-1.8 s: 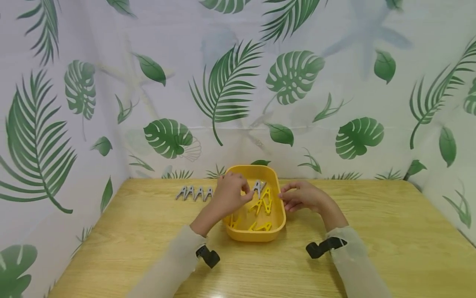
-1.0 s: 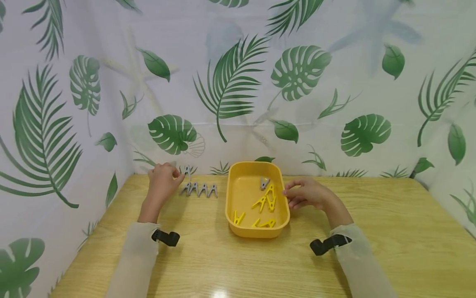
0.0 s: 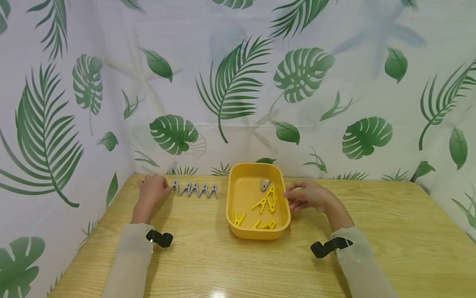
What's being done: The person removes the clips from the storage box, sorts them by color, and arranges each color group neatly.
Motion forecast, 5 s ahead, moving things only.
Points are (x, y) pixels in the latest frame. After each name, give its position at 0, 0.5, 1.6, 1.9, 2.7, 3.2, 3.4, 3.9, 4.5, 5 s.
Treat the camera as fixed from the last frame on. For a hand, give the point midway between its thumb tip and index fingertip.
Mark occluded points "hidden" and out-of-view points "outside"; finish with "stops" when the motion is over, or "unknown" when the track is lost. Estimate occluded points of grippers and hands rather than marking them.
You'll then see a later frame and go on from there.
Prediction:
gray clip: (266, 185) (266, 185) (266, 185) (266, 185) (266, 185) (266, 185) (266, 185) (265, 186) (263, 186) (271, 172)
left hand: (183, 187) (182, 189) (236, 170) (252, 172) (265, 173) (273, 173) (272, 176) (269, 179) (267, 178) (270, 168)

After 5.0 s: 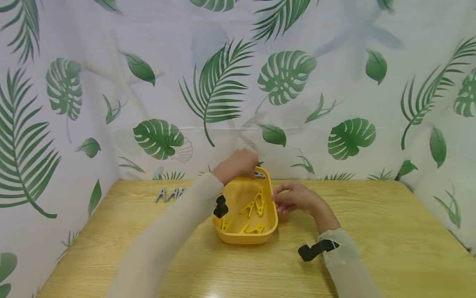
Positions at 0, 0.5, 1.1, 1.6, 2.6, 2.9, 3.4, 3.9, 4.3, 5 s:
gray clip: (258, 175) (222, 148) (165, 165) (151, 180) (152, 193) stops
left hand: (258, 171) (223, 155) (175, 174) (163, 185) (164, 197) (163, 197) (163, 197) (163, 185) (197, 169) (246, 201)

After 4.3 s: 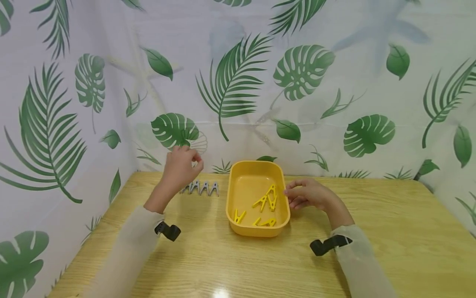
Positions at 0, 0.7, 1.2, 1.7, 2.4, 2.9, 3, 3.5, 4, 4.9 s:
yellow clip: (260, 202) (260, 202) (260, 202) (263, 202) (244, 179) (194, 173) (186, 176) (162, 191) (160, 198) (162, 199)
left hand: (211, 163) (258, 195) (262, 195) (263, 196) (242, 180) (198, 178) (190, 180) (168, 193) (166, 199) (172, 195)

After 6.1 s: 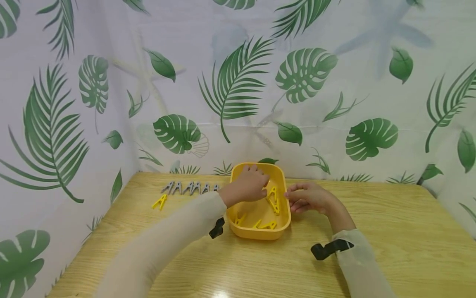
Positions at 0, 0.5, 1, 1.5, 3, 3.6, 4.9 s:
yellow clip: (273, 193) (273, 193) (273, 192) (273, 190) (195, 171) (172, 192) (171, 201)
left hand: (269, 186) (274, 187) (274, 188) (273, 187) (198, 172) (177, 189) (179, 201)

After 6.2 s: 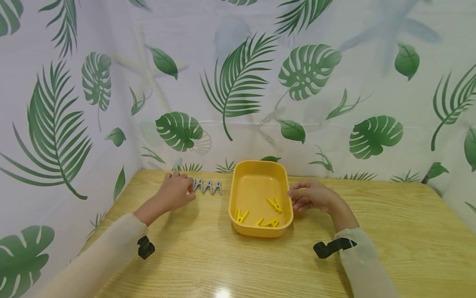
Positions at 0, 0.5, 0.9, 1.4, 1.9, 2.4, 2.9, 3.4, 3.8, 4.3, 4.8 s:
yellow clip: (274, 204) (274, 204) (274, 204) (274, 204) (274, 204) (272, 206) (265, 181) (220, 165) (192, 177) (186, 191) (184, 196)
left hand: (202, 189) (238, 187) (255, 183) (270, 190) (272, 196) (269, 199) (262, 183) (223, 172) (199, 182) (191, 194) (189, 202)

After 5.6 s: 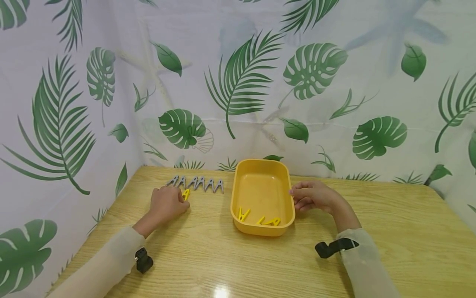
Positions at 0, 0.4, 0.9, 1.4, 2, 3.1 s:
left hand: (193, 200) (194, 197) (201, 189) (226, 184) (253, 197) (256, 205)

